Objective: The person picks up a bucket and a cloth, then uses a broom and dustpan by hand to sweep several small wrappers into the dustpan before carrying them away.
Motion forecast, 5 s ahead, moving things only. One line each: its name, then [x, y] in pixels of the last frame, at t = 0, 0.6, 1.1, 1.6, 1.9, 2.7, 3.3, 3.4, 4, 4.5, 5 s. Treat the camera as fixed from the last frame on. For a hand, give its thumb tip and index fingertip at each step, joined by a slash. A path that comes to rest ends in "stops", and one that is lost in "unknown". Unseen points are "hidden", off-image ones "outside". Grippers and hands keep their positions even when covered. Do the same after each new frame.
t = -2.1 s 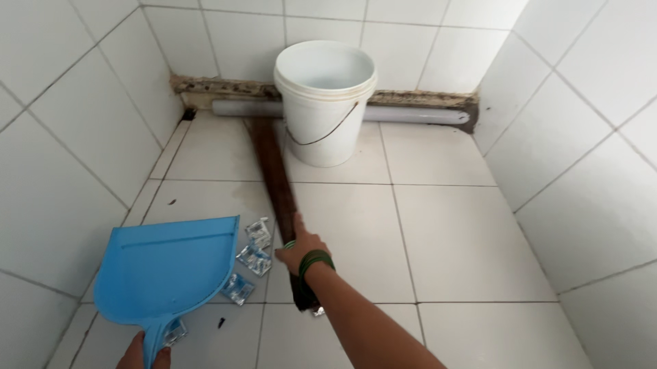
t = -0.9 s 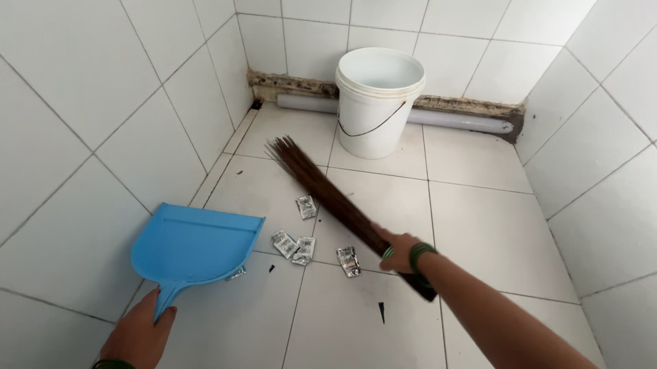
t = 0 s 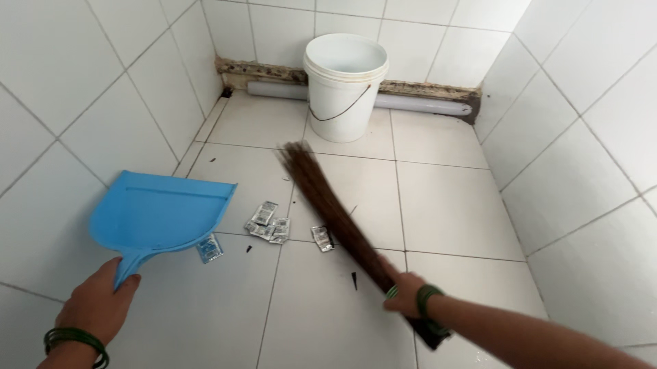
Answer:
brown stick broom: [354, 241] [312, 251] [264, 367] [267, 297] [299, 276] [304, 307] [285, 308] [288, 294] [288, 323] [322, 258] [356, 191]
blue plastic dustpan: [160, 215] [142, 189] [137, 187] [142, 197] [164, 205] [182, 205] [149, 193] [148, 197] [146, 192] [152, 209] [173, 267]
silver foil wrapper: [209, 247] [209, 247] [209, 247] [209, 247] [228, 230] [224, 203] stops
left hand: [136, 279]/[123, 272] [122, 260]/[113, 264] [110, 258]/[95, 247] [112, 269]/[103, 261] [133, 267]/[121, 257] [155, 263]/[140, 252] [128, 259]/[113, 251] [128, 259]/[108, 248] [125, 257]/[106, 245] [126, 273]/[113, 267] [133, 311]/[123, 297]
right hand: [388, 307]/[382, 254] [393, 313]/[369, 262] [374, 352]/[328, 337] [366, 312]/[326, 287] [392, 313]/[360, 276] [405, 300]/[373, 284] [365, 346]/[341, 306] [357, 332]/[338, 292] [379, 355]/[357, 314] [380, 308]/[368, 269] [378, 232]/[380, 193]

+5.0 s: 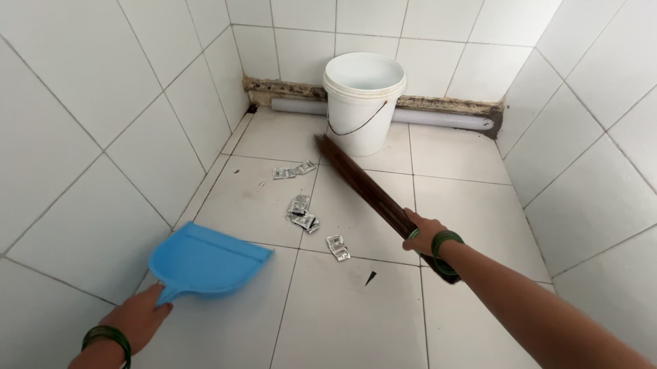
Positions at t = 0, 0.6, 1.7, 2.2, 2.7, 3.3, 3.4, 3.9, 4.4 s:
brown stick broom: [382, 203] [386, 224] [390, 257] [434, 271] [423, 272] [412, 273] [399, 274] [403, 266] [399, 280]
blue plastic dustpan: [205, 264] [220, 267] [243, 269] [253, 277] [268, 291] [259, 290] stops
left hand: [168, 302]/[160, 289] [178, 308]/[174, 299] [199, 315]/[195, 293] [213, 327]/[210, 304] [214, 344]/[216, 312] [209, 351]/[208, 315] [211, 351]/[210, 316] [219, 350]/[213, 315] [215, 355]/[210, 323]
right hand: [403, 245]/[407, 206] [462, 275]/[435, 234] [441, 304]/[424, 258] [480, 352]/[481, 301] unknown

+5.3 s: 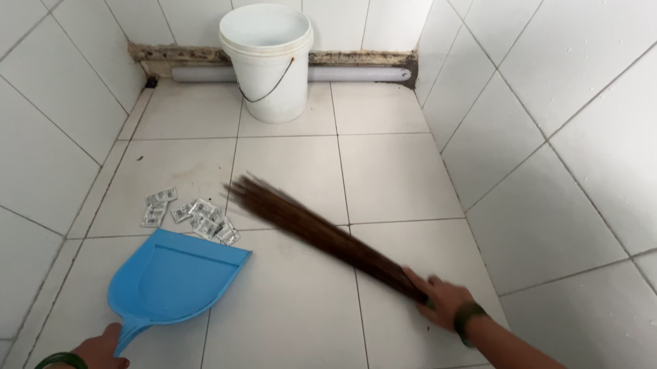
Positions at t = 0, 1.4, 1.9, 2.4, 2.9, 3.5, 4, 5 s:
brown stick broom: [354, 253] [279, 233] [295, 208] [288, 203] [302, 220] [277, 187] [286, 210] [319, 215]
blue plastic dustpan: [174, 280] hidden hidden [179, 282] [175, 300] [158, 312] [136, 304] [168, 285]
silver foil wrapper: [203, 210] [203, 210] [203, 210] [203, 210] [203, 210] [203, 210] [193, 231] [170, 276]
silver foil wrapper: [205, 227] [205, 227] [205, 227] [205, 227] [205, 227] [205, 227] [131, 269] [159, 305]
right hand: [420, 308]/[407, 266] [332, 282]/[322, 234] [350, 253]/[339, 214] [338, 242]/[331, 205] [336, 257]/[329, 219] [317, 220]/[306, 186] [338, 219]/[305, 197] [364, 247]/[343, 209]

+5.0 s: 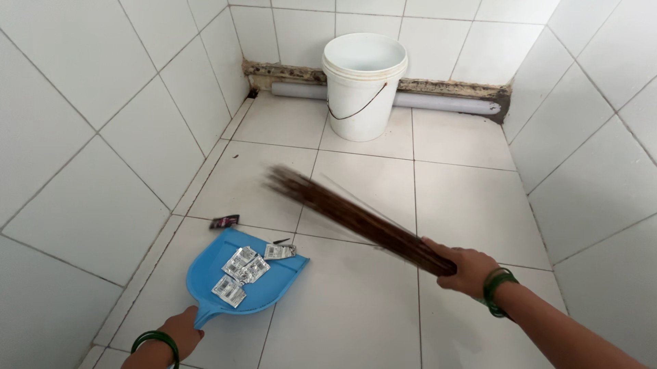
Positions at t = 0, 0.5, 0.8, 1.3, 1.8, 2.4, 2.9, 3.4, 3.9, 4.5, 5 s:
brown stick broom: [395, 240] [345, 235] [353, 247] [396, 262] [392, 254] [399, 267] [450, 245] [431, 296] [412, 353] [418, 348] [429, 279]
blue plastic dustpan: [242, 275] [200, 277] [203, 274] [239, 272] [250, 267] [258, 261] [265, 261] [268, 276] [265, 274] [270, 269] [272, 269]
silver foil wrapper: [279, 251] [237, 245] [253, 248] [279, 252] [290, 248] [294, 244] [304, 242] [306, 256] hidden hidden [295, 258]
silver foil wrapper: [253, 269] [210, 268] [221, 268] [250, 274] [263, 267] [271, 264] [282, 262] [281, 277] [279, 276] [286, 272] [287, 274]
silver foil wrapper: [229, 291] [194, 296] [198, 292] [222, 291] [232, 284] [241, 279] [249, 276] [251, 293] [253, 291] [259, 287] [259, 284]
silver and dark pink wrapper: [225, 221] [225, 221] [195, 248] [238, 243] [252, 234] [259, 229] [267, 225] [270, 238] [269, 239] [271, 237] [259, 247]
left hand: [200, 333]/[193, 324] [174, 337]/[164, 334] [178, 331]/[167, 319] [187, 326]/[191, 308] [197, 315]/[202, 299] [211, 310]/[212, 295] [220, 318]/[218, 294] [220, 338]/[220, 302] [224, 332]/[223, 298] [232, 327]/[229, 295] [239, 325]/[239, 293]
right hand: [441, 283]/[421, 238] [389, 261]/[364, 226] [416, 271]/[383, 235] [434, 306]/[425, 261] [447, 307]/[432, 257] [454, 313]/[437, 266] [490, 289]/[474, 239] [460, 354]/[458, 295] outside/[442, 340] outside/[432, 319] [460, 328]/[446, 258]

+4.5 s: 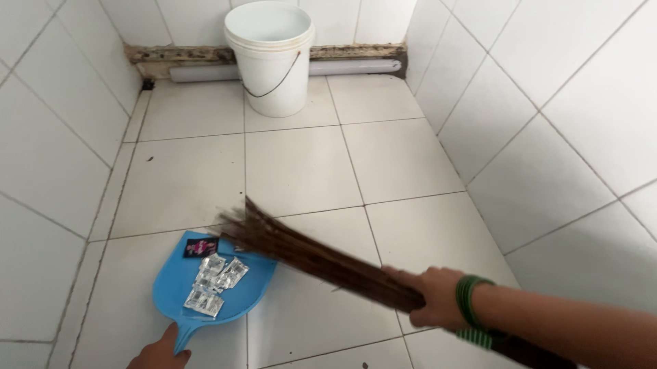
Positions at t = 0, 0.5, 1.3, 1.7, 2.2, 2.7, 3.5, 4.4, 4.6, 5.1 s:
brown stick broom: [385, 290] [380, 225] [320, 248] [319, 216] [298, 262] [333, 231] [336, 229] [329, 228] [333, 217] [346, 245]
blue plastic dustpan: [211, 279] [213, 278] [204, 296] [207, 291] [207, 294] [208, 290] [211, 292] [217, 285] [211, 293] [212, 302]
silver foil wrapper: hidden [237, 257] [232, 272] [235, 268] [236, 272] [236, 269] [238, 270] [241, 262] [236, 268] [234, 278]
silver foil wrapper: [232, 273] [232, 275] [226, 291] [229, 287] [230, 291] [229, 288] [231, 290] [237, 281] [232, 288] [230, 298]
silver foil wrapper: [203, 302] [203, 300] [195, 318] [200, 313] [200, 318] [199, 315] [202, 318] [210, 308] [206, 318] [203, 328]
silver and dark pink wrapper: [201, 247] [191, 261] [187, 278] [190, 274] [191, 276] [190, 273] [193, 277] [197, 272] [190, 281] [186, 292]
left hand: [184, 355]/[170, 323] [192, 350]/[181, 317] [191, 361]/[184, 325] [184, 367]/[177, 328] outside/[163, 342] outside/[160, 340] outside/[162, 343] [197, 357]/[178, 338] outside/[173, 354] outside/[169, 362]
right hand: [418, 316]/[389, 261] [416, 257]/[389, 203] [346, 295]/[342, 247] [328, 243]/[333, 198] [334, 293]/[314, 256] [362, 262]/[349, 222] [362, 269]/[349, 221] [367, 261]/[342, 222] [369, 252]/[348, 209] [398, 268]/[359, 234]

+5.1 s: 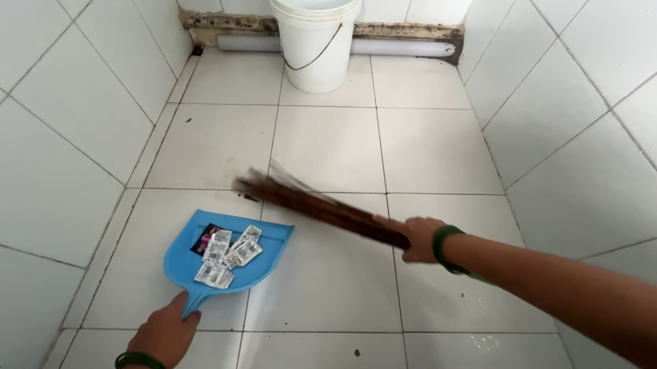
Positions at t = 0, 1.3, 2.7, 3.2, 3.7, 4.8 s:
brown stick broom: [359, 223] [344, 190] [322, 183] [320, 169] [311, 196] hidden
blue plastic dustpan: [226, 253] [235, 197] [226, 173] [242, 149] [195, 161] hidden
silver foil wrapper: [249, 236] [259, 180] [250, 155] [263, 134] [231, 131] hidden
silver foil wrapper: [243, 253] [256, 195] [249, 171] [262, 149] [230, 155] hidden
silver foil wrapper: [215, 275] [228, 220] [225, 195] [239, 171] [191, 190] hidden
silver and dark pink wrapper: [204, 240] [213, 192] [207, 169] [220, 143] [160, 145] hidden
small black pointed scrap: [250, 198] [253, 170] [244, 143] [259, 114] [211, 95] hidden
left hand: [197, 316]/[183, 297] [218, 260]/[206, 247] [219, 236]/[201, 222] [241, 215]/[219, 200] [187, 267]/[156, 240] unknown
right hand: [409, 256]/[375, 215] [372, 229]/[355, 173] [330, 212]/[330, 163] [325, 196]/[329, 152] [317, 244]/[333, 171] unknown

